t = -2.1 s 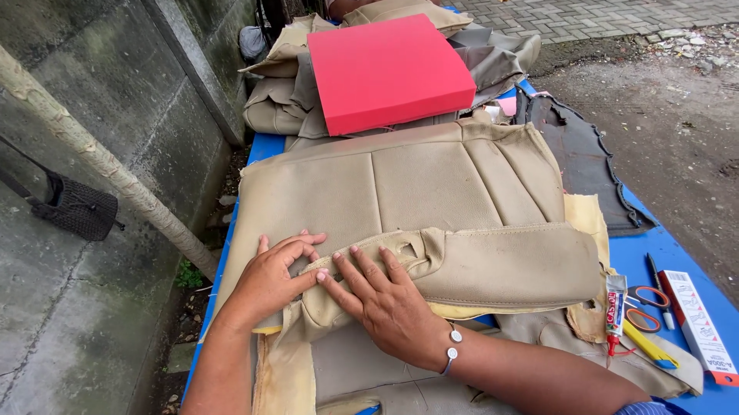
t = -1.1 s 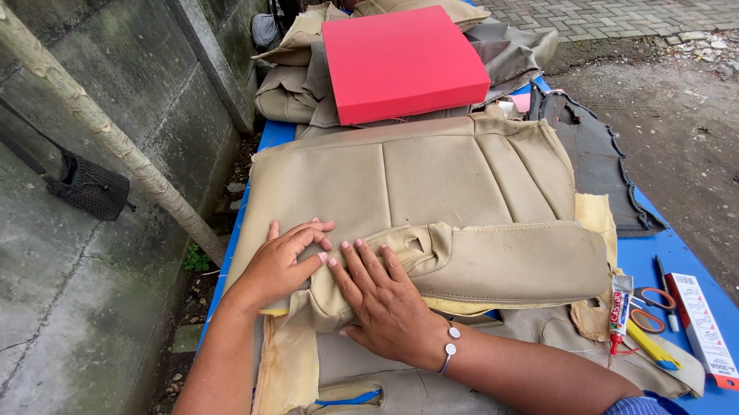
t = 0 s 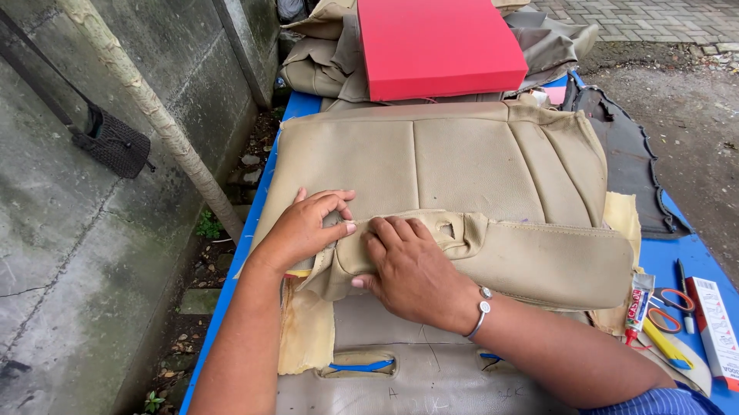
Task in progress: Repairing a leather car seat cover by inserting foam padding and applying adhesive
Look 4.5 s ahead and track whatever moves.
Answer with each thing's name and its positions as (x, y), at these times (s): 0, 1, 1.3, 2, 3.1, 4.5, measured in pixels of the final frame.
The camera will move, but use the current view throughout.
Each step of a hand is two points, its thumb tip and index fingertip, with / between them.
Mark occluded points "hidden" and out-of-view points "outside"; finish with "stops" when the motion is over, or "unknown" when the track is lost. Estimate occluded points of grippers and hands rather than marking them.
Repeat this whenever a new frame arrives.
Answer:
left hand: (349, 229)/(346, 223) (353, 233)/(366, 225) (352, 233)/(365, 217) (449, 272)/(450, 271) (459, 280)/(454, 259) (516, 384)/(511, 327)
right hand: (355, 285)/(366, 239) (532, 242)/(535, 233) (519, 206)/(526, 204) (522, 209)/(517, 204) (525, 209)/(528, 210) (531, 211)/(535, 213)

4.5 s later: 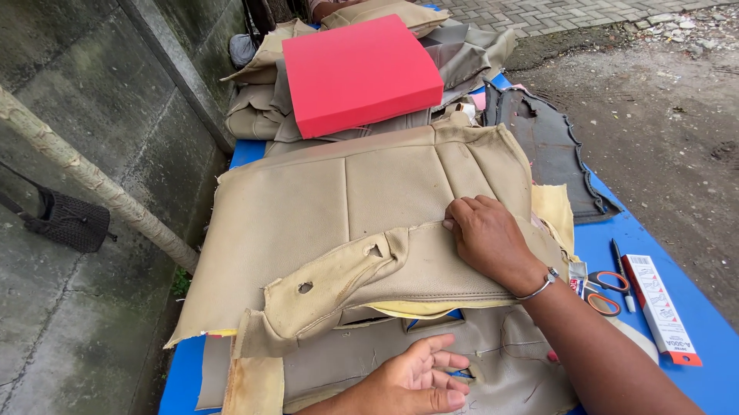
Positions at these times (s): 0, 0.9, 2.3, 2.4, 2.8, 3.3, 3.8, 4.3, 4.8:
beige leather side strip with holes: (416, 266) (403, 245) (437, 264) (436, 263) (412, 274) (411, 274) (405, 278) (407, 273) (396, 281)
left hand: (453, 399)/(453, 338) (470, 323)/(479, 267) (436, 283)/(445, 233) (435, 281)/(437, 223) (418, 319)/(403, 238) (370, 316)/(379, 249) (318, 278)/(306, 272) (298, 263)/(297, 262) outside/(232, 370)
right hand: (452, 221)/(455, 222) (451, 228)/(455, 225) (515, 202)/(515, 206) (473, 220)/(473, 203) (412, 258)/(403, 216) (411, 259)/(404, 222) (411, 257)/(404, 221) (311, 330)/(293, 284) (303, 337)/(262, 286)

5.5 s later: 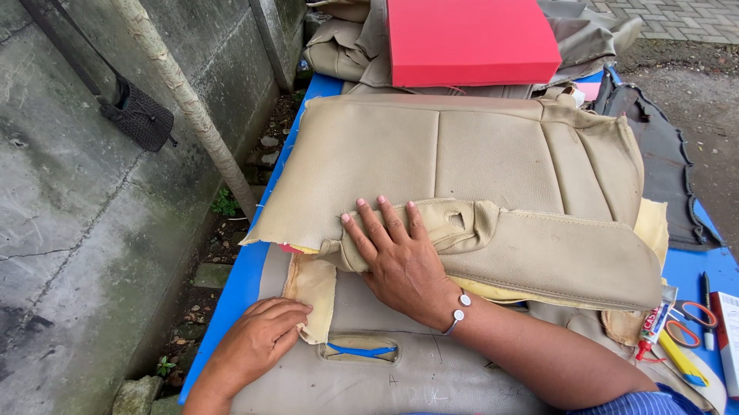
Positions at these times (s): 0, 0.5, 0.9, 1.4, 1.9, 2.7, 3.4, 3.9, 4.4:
beige leather side strip with holes: (491, 251) (491, 248) (488, 246) (489, 249) (488, 246) (489, 254) (489, 236) (518, 229) (543, 242)
left hand: (300, 329)/(308, 318) (307, 282)/(317, 283) (314, 203)/(310, 203) (321, 257)/(306, 202) (314, 235)/(304, 223) (416, 226)/(424, 219) (409, 210)/(393, 202) (494, 307)/(530, 245) (552, 298)/(524, 248)
right hand: (364, 270)/(343, 218) (362, 263)/(346, 205) (345, 280)/(343, 212) (328, 244)/(341, 234) (321, 251)/(321, 213) (358, 286)/(336, 264) (602, 220)/(618, 212) (588, 223)/(597, 213) (728, 296)/(727, 301)

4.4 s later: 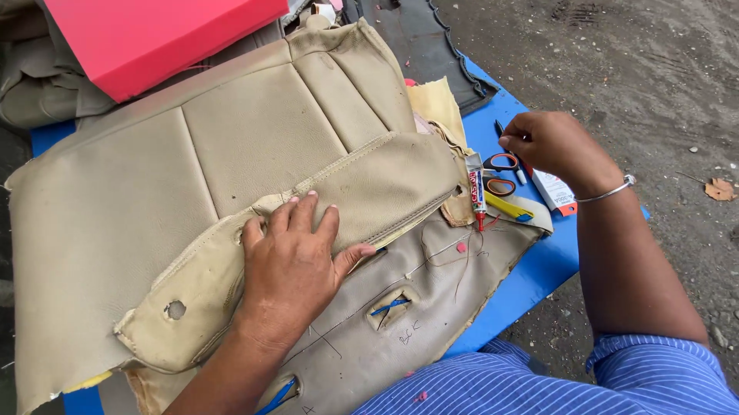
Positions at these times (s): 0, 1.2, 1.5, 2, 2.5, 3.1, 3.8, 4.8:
beige leather side strip with holes: (341, 202) (324, 223) (327, 228) (330, 226) (330, 225) (309, 235) (314, 237) (352, 289)
adhesive tube with red nozzle: (476, 189) (334, 109) (324, 153) (337, 148) (323, 164) (317, 163) (329, 159) (422, 139)
left hand: (376, 250)/(330, 218) (307, 207)/(306, 209) (308, 210)/(308, 215) (307, 210)/(307, 217) (309, 209)/(309, 217) (283, 234)/(267, 213) (275, 231)/(296, 214) (352, 366)/(375, 317)
right hand: (507, 142)/(509, 144) (316, 131)/(312, 113) (315, 181)/(316, 166) (329, 168)/(334, 158) (309, 180)/(309, 170) (301, 179)/(302, 168) (328, 182)/(330, 172) (416, 165)/(417, 156)

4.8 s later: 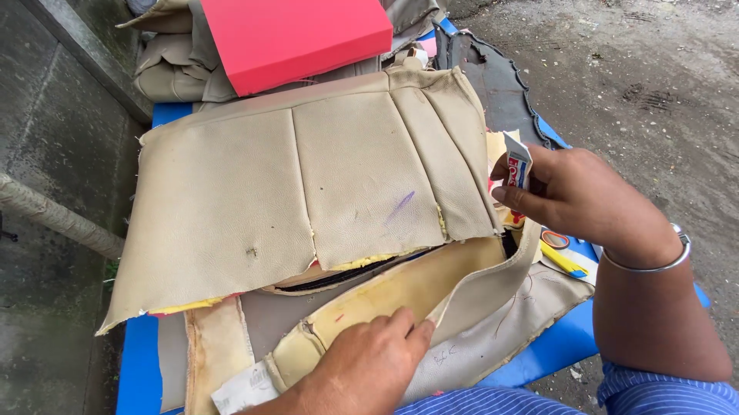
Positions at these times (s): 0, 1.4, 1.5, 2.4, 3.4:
beige leather side strip with holes: (404, 297) (392, 311) stops
beige foam-backed leather seat cover panel: (321, 184) (324, 162) (326, 156) (321, 158) (328, 171)
adhesive tube with red nozzle: (516, 171) hidden hidden (532, 208) (535, 215)
left hand: (397, 364)/(427, 324) (337, 174)/(317, 144) (363, 213)/(327, 146) (367, 194)/(365, 192) (371, 236)/(382, 177)
right hand: (499, 194)/(500, 187) (422, 156)/(426, 144) (425, 144)/(426, 137) (396, 170)/(394, 169) (537, 203)/(535, 201)

